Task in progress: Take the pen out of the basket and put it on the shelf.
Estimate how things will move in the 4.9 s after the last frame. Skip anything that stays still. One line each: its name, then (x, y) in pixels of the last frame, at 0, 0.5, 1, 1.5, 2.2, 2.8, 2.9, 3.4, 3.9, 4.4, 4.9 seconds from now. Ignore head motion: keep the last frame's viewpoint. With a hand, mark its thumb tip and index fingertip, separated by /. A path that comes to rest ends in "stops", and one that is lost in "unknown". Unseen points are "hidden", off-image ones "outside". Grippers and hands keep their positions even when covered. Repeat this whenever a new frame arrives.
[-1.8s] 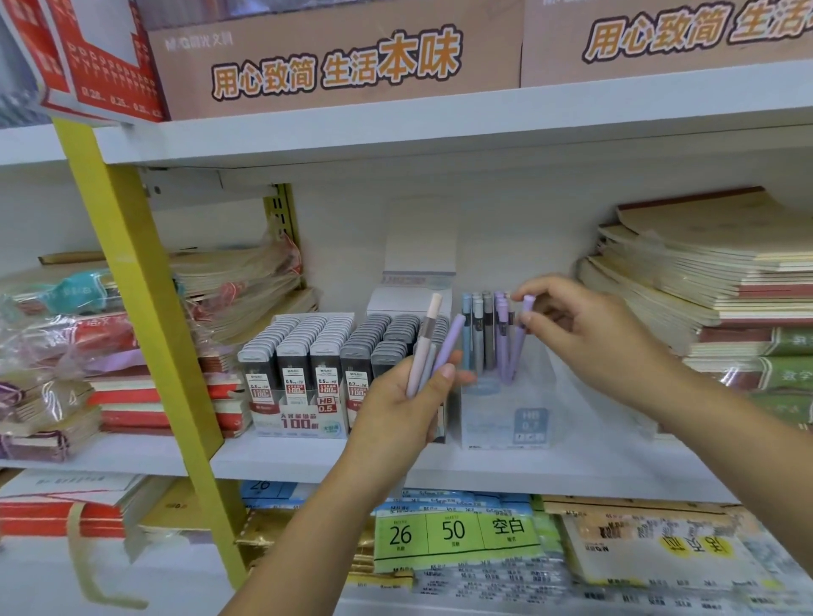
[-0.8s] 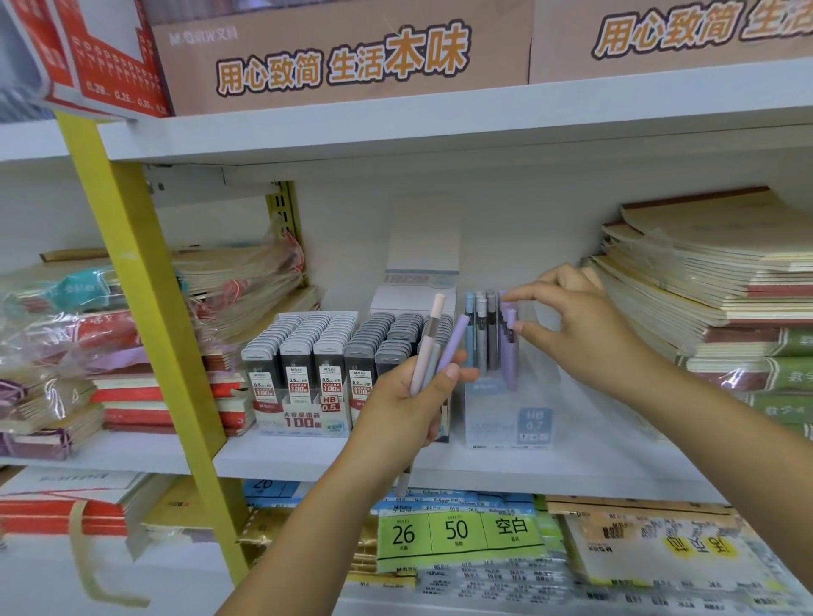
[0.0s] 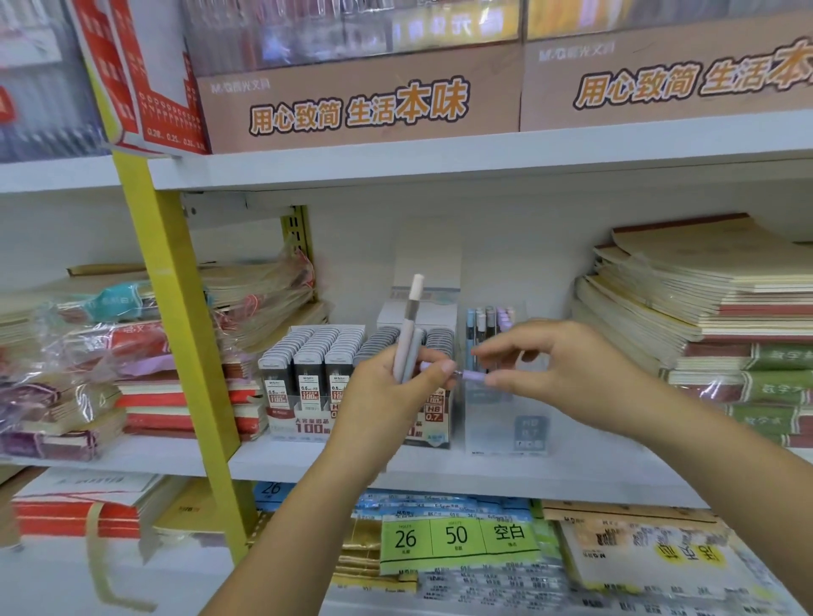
purple pen: (460, 375) (538, 314) (514, 360) (509, 368) stops
pale pink pen: (408, 330) (434, 343) (441, 355) (447, 356) (500, 351) (530, 327) (525, 339) (527, 354) hidden hidden hidden
light grey pen: (413, 359) (439, 364) (446, 373) (451, 386) (429, 391) (443, 375) (443, 374) (442, 375) (477, 374) (433, 376) (510, 307)
left hand: (448, 359)/(448, 364) (446, 360)/(464, 376) (451, 368)/(464, 367) (455, 375)/(480, 368) (462, 394)/(466, 383) (452, 375)/(470, 365) (451, 377)/(468, 367) (451, 378)/(469, 367) (470, 403)/(482, 389) (425, 371)/(420, 353) (466, 402)/(463, 363)
right hand: (480, 381)/(463, 354) (534, 300)/(540, 254) (509, 354)/(504, 323) (510, 328)/(502, 308) (519, 327)/(510, 301) (530, 308)/(536, 288) (523, 323)/(526, 304) (521, 334)/(519, 322) (491, 353)/(481, 340) (455, 382)/(442, 355) (505, 285)/(504, 252)

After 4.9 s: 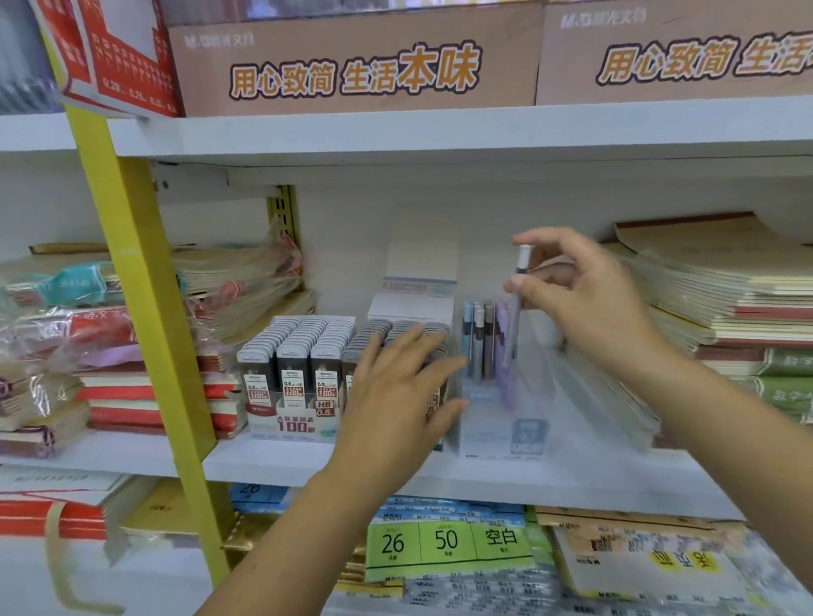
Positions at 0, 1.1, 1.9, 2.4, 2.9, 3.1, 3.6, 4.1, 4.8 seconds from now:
light grey pen: (516, 302) (483, 345) stops
grey pen: hidden hidden hidden hidden hidden outside outside outside (433, 550)
pale pink pen: hidden hidden hidden outside outside outside outside outside (378, 563)
light blue pen: hidden hidden hidden hidden hidden hidden outside outside (362, 561)
purple pen: hidden hidden hidden outside outside outside outside outside (350, 560)
light grey pen: hidden hidden hidden hidden hidden outside outside outside (343, 521)
purple pen: hidden hidden hidden outside outside outside outside outside (340, 507)
left hand: (463, 402)/(460, 360) (459, 412)/(460, 379) (418, 565)/(423, 535) outside outside outside outside outside (368, 527)/(399, 556)
right hand: (510, 278)/(511, 241) (480, 313)/(476, 300) (503, 503)/(489, 494) outside outside outside outside outside (459, 572)/(455, 566)

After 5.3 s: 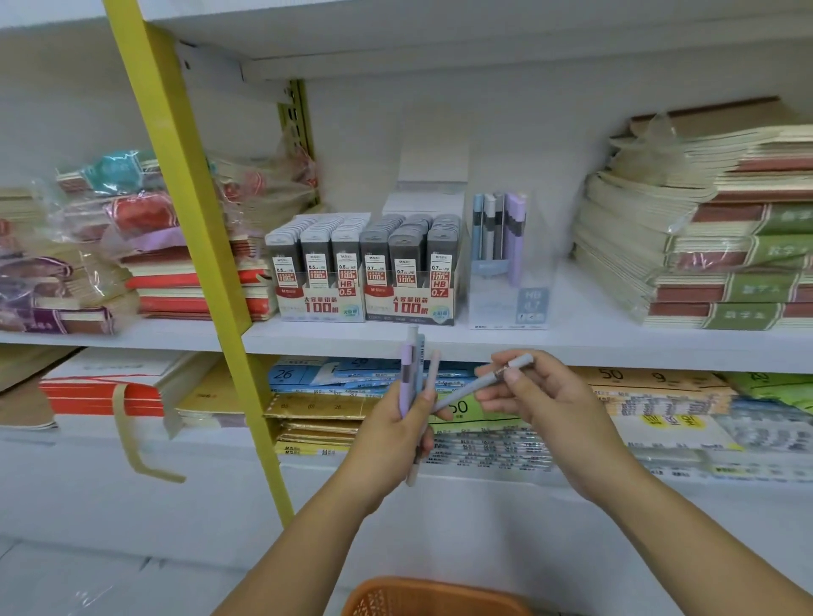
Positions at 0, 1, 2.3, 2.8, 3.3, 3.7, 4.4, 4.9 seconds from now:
grey pen: (483, 381) (496, 220) hidden hidden hidden hidden hidden hidden
pale pink pen: (428, 400) (438, 250) (493, 232) (485, 231) (534, 218) (529, 224) hidden hidden
light blue pen: (419, 375) (428, 241) (416, 250) (442, 205) (465, 216) (463, 225) (486, 224) (479, 240)
purple pen: hidden hidden (400, 293) hidden hidden hidden hidden (404, 262)
light grey pen: (385, 324) (422, 225) (392, 233) (431, 183) (450, 198) (450, 206) (462, 200) (395, 205)
purple pen: (406, 384) (415, 265) (387, 277) (419, 232) (442, 247) (442, 256) (455, 250) (385, 248)
left hand: (431, 385)/(443, 406) (434, 246)/(452, 265) (435, 266)/(444, 266) (464, 226)/(462, 223) (464, 227)/(479, 239) (462, 236)/(477, 248) (487, 232)/(501, 235) (440, 244)/(438, 239)
right hand: (504, 371)/(491, 363) (494, 206)/(501, 181) (519, 211)/(514, 194) (497, 232)/(467, 194) (536, 205)/(527, 182) (530, 206)/(523, 185) (498, 197)/(486, 187) (533, 228)/(523, 214)

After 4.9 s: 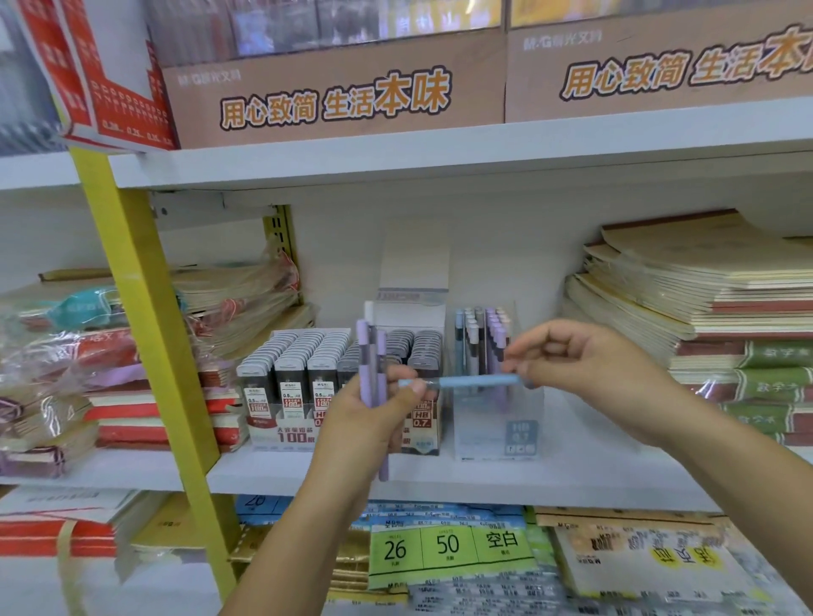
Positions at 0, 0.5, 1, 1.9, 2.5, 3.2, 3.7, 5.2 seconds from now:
light blue pen: (460, 381) (470, 489) hidden hidden hidden hidden hidden hidden
purple pen: (382, 400) (402, 357) (408, 413) (511, 329) (504, 375) (499, 379) (499, 379) hidden
light grey pen: (371, 343) (400, 326) (410, 360) (430, 368) (437, 368) (498, 323) (477, 360) (474, 364)
purple pen: (365, 366) (388, 344) (395, 377) (406, 377) (409, 378) (408, 379) (413, 376) (509, 372)
left hand: (419, 384)/(417, 377) (431, 365)/(432, 364) (429, 388)/(447, 400) (426, 380)/(444, 384) (430, 385)/(450, 382) (429, 385)/(442, 394) (413, 385)/(431, 400) (478, 428)/(478, 386)
right hand: (514, 371)/(503, 357) (462, 367)/(428, 338) (431, 367)/(419, 334) (522, 297)/(532, 266) (500, 359)/(508, 345) (512, 286)/(511, 269) (473, 343)/(474, 324) (506, 345)/(489, 330)

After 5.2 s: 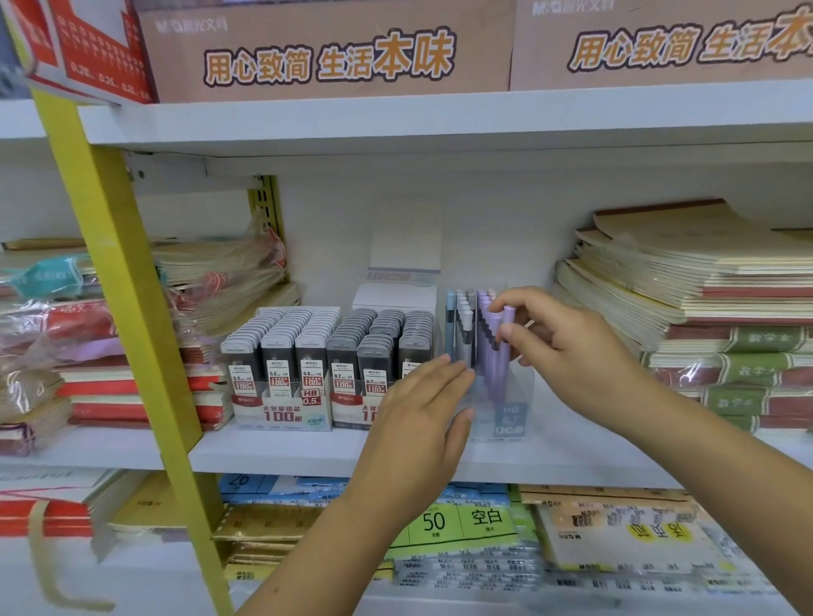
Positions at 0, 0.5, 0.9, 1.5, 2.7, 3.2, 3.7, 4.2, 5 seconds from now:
grey pen: hidden hidden hidden hidden outside outside outside (392, 572) (402, 514)
pale pink pen: hidden hidden hidden hidden hidden hidden outside outside (334, 538)
bunch of pastel pens: hidden hidden outside outside outside outside outside (365, 576) (301, 512)
left hand: (469, 408)/(470, 367) (440, 419)/(448, 383) outside outside outside outside outside (392, 585)/(421, 609) (331, 528)/(345, 538)
right hand: (501, 326)/(484, 309) (509, 355)/(506, 322) outside outside outside outside outside outside/(369, 568) (423, 550)/(433, 572)

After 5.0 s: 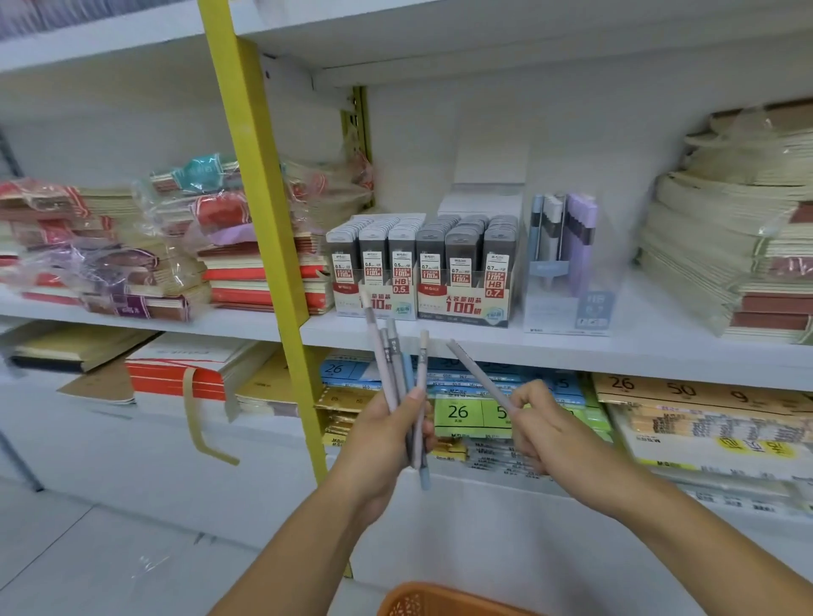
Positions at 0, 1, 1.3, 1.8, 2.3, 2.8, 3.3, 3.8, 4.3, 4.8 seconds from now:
grey pen: (483, 378) (614, 148) (563, 211) (568, 209) (565, 220) (567, 233) hidden hidden hidden hidden
pale pink pen: (420, 398) (488, 269) (491, 261) (500, 256) (502, 254) (500, 253) (544, 240) (653, 137) (602, 228) hidden
bunch of pastel pens: (391, 378) (463, 250) (468, 244) (476, 241) (478, 240) (476, 239) (509, 229) (499, 242) (507, 233) (526, 242)
left hand: (418, 388)/(429, 400) (483, 259)/(495, 262) (488, 251)/(499, 258) (492, 250)/(507, 261) (495, 252)/(508, 261) (495, 249)/(508, 254) (533, 243)/(548, 238) (515, 253)/(542, 258) (521, 248)/(543, 240) (542, 260)/(551, 275)
right hand: (502, 408)/(510, 427) (643, 115)/(668, 76) (566, 189)/(570, 167) (570, 170)/(574, 150) (555, 189)/(560, 180) (570, 186)/(557, 197) (554, 195)/(553, 158) (674, 95)/(696, 40) (599, 216)/(602, 191) (585, 174)/(572, 148)

